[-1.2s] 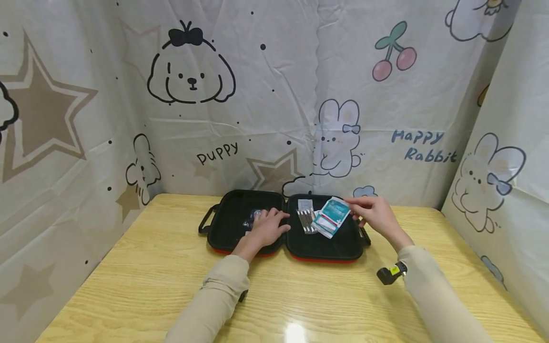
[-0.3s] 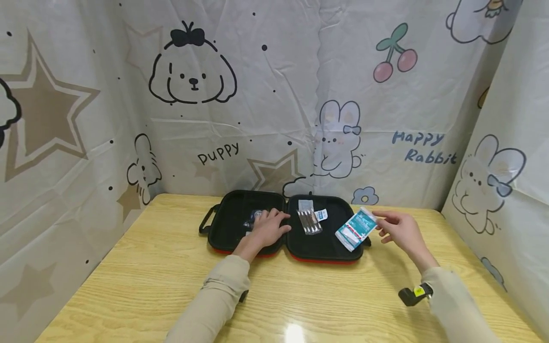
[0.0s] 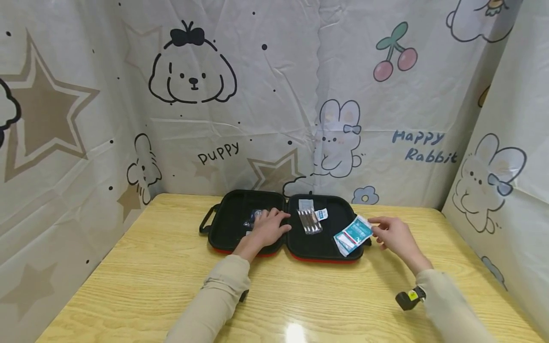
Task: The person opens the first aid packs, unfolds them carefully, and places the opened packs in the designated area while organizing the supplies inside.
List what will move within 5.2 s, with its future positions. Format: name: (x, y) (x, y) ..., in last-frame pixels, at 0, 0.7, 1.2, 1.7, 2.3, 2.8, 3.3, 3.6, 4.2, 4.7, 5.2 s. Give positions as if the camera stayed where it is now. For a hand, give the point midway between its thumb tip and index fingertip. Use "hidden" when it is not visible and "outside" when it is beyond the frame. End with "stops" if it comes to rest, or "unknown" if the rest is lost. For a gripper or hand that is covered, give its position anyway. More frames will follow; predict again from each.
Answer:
teal and white first aid packet: (353, 235) (330, 246) (336, 241) (321, 246) (316, 246) stops
clear pack of cotton swabs: (310, 222) (310, 222) (310, 222) (310, 222) (310, 222) (310, 222) (310, 222) (310, 222) (309, 221) (308, 221) (316, 211)
right hand: (367, 223) (345, 238) (353, 229) (339, 247) (333, 243) (331, 232) (323, 218) (319, 215) (315, 219) (315, 221) (320, 212)

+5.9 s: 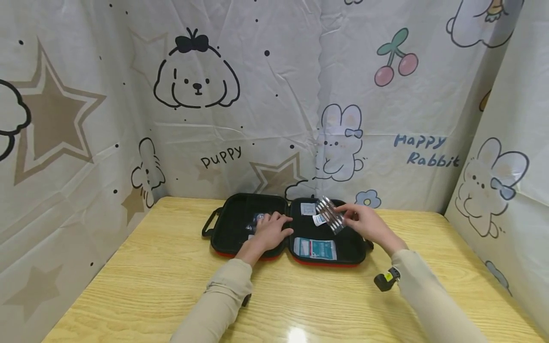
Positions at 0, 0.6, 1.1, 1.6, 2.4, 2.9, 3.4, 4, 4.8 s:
clear pack of cotton swabs: (330, 215) (342, 224) (347, 233) (346, 233) (336, 233) (336, 231) (326, 230) (316, 230) (312, 234)
right hand: (337, 215) (348, 223) (354, 232) (353, 232) (341, 232) (341, 226) (335, 223) (329, 221) (328, 221)

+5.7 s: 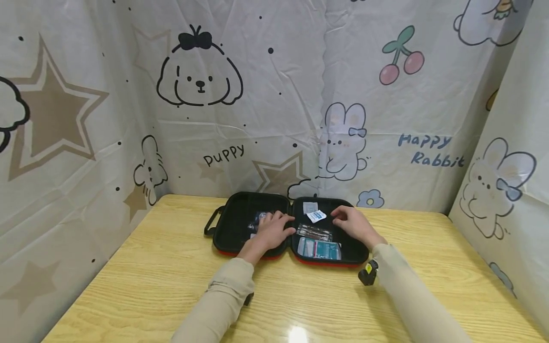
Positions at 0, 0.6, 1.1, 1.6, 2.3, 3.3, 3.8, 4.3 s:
small white and blue wipe sachet: (317, 216) (317, 216) (315, 216) (313, 216) (321, 212) (340, 221) (323, 222) hidden
right hand: (331, 217) (325, 210) (321, 212) (320, 214) (327, 208) (343, 217) (332, 222) unknown

